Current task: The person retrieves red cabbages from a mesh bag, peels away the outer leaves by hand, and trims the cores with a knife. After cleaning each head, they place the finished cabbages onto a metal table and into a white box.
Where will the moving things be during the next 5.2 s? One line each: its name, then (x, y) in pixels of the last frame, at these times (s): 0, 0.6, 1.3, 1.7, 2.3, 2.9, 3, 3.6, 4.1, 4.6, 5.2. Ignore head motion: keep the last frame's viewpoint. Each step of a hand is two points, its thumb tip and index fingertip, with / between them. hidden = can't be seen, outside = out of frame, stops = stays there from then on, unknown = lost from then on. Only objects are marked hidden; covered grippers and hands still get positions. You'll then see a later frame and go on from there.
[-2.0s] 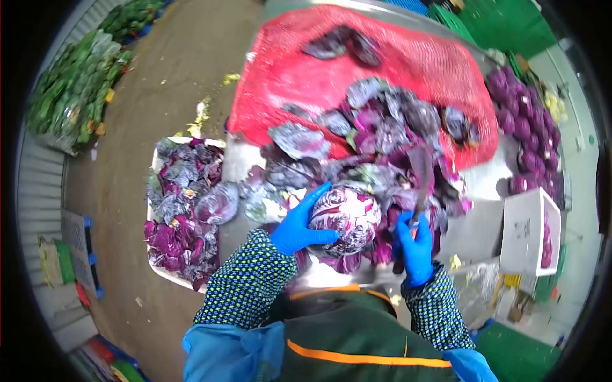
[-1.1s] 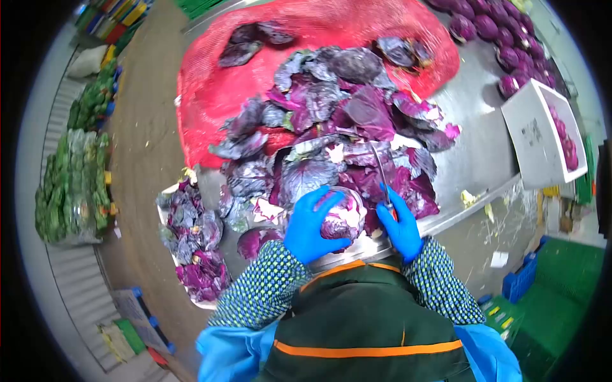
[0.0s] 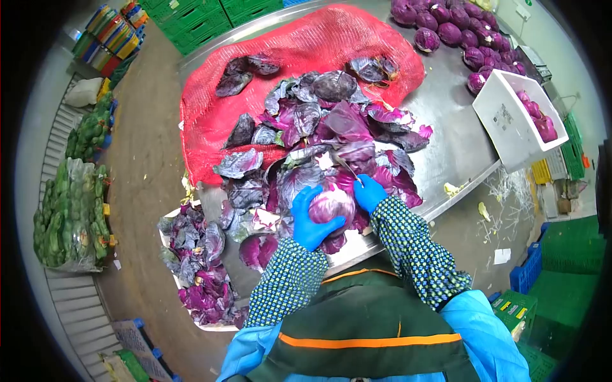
red cabbage: (332, 209) (253, 205) (252, 204) (306, 220) (318, 225) (320, 224) (322, 230) (320, 230) (289, 215) (268, 206) (268, 211)
red-handled knife: (354, 176) (306, 171) (346, 165) (347, 217) (327, 211) (339, 204) (342, 181) (333, 191) (324, 174) (310, 175) (312, 184)
left hand: (342, 227)/(317, 194) (276, 240)/(214, 204) (220, 225)/(231, 197) (307, 235)/(283, 199) (331, 246)/(299, 206) (330, 245)/(304, 204) (331, 251)/(306, 208) (327, 255)/(307, 213) (314, 249)/(281, 214) (285, 240)/(232, 200) (247, 230)/(251, 197)
right hand: (354, 182)/(356, 182) (295, 196)/(297, 156) (338, 180)/(335, 170) (332, 216)/(332, 208) (345, 227)/(331, 210) (352, 217)/(344, 202) (346, 207)/(346, 189) (337, 204)/(335, 191) (323, 200)/(324, 179) (309, 207)/(307, 174) (311, 215)/(301, 178)

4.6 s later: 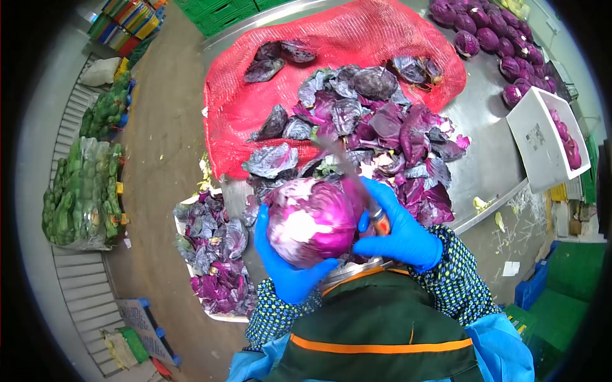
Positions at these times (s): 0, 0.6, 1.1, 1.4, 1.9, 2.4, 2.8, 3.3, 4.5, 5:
red cabbage: (312, 223) (310, 226) (291, 235) (298, 234) (420, 187) (501, 63) hidden hidden hidden hidden
red-handled knife: (361, 191) (363, 202) (396, 174) (360, 195) (444, 183) (501, 93) (405, 67) (346, 42) (378, 208) (385, 195)
red cabbage: hidden hidden hidden hidden hidden hidden hidden (320, 52) (356, 204) (365, 220)
left hand: (329, 261)/(269, 210) (289, 250)/(287, 205) (277, 278)/(266, 210) (262, 197)/(302, 192) (417, 207)/(391, 147) (369, 96)/(361, 89) (330, 75)/(320, 70) (325, 53)/(305, 44) (367, 224)/(335, 185) (360, 230)/(353, 196)
right hand: (357, 227)/(357, 190) (357, 234)/(350, 193) (371, 198)/(371, 181) (355, 218)/(346, 183) (444, 186)/(420, 165) (506, 81)/(496, 73) (401, 76)/(397, 80) (337, 48)/(335, 49) (382, 222)/(384, 215) (381, 224)/(383, 197)

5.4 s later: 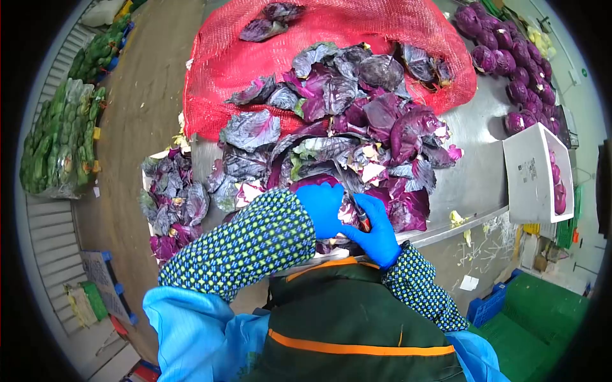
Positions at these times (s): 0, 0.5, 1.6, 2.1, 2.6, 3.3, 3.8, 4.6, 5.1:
red-handled knife: (353, 201) (368, 198) (368, 201) (400, 195) (365, 189) (379, 200) (371, 192) (380, 198) (400, 179)
red cabbage: (342, 215) (339, 215) (341, 216) (345, 206) (344, 217) (343, 222) (344, 221) (327, 192) (285, 176)
left hand: (338, 225)/(337, 191) (307, 210)/(298, 176) (312, 203)/(311, 191) (354, 239)/(335, 181) (354, 245)/(335, 193) (325, 183)/(329, 189) (349, 242)/(343, 196) (334, 236)/(292, 167) (249, 195)/(279, 172)
right hand: (343, 231)/(356, 196) (354, 227)/(367, 195) (365, 222)/(372, 197) (393, 210)/(399, 189) (367, 207)/(369, 192) (367, 226)/(371, 210) (367, 205)/(366, 181) (359, 215)/(377, 172) (377, 195)/(379, 179)

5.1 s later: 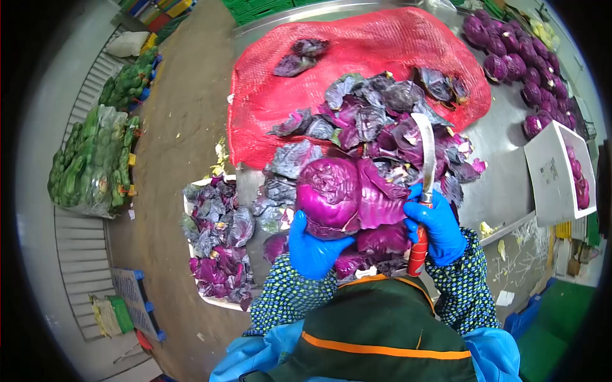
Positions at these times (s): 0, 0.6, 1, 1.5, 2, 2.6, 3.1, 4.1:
red-handled knife: (427, 191) (386, 189) (439, 192) (419, 200) (405, 203) (371, 202) (413, 196) (423, 194)
red cabbage: (329, 196) (322, 183) (341, 200) (367, 236) (369, 238) (354, 232) (370, 244) (347, 231)
left hand: (299, 213)/(324, 193) (288, 214)/(312, 185) (302, 220)/(336, 196) (373, 259)/(356, 215) (377, 258)/(356, 219) (373, 267)/(356, 216) (360, 281)/(331, 227) (308, 234)/(323, 211)
right hand: (408, 206)/(409, 193) (350, 223)/(374, 177) (421, 213)/(419, 208) (421, 223)/(422, 200) (401, 225)/(401, 207) (391, 238)/(389, 208) (404, 207)/(404, 191) (414, 206)/(406, 182)

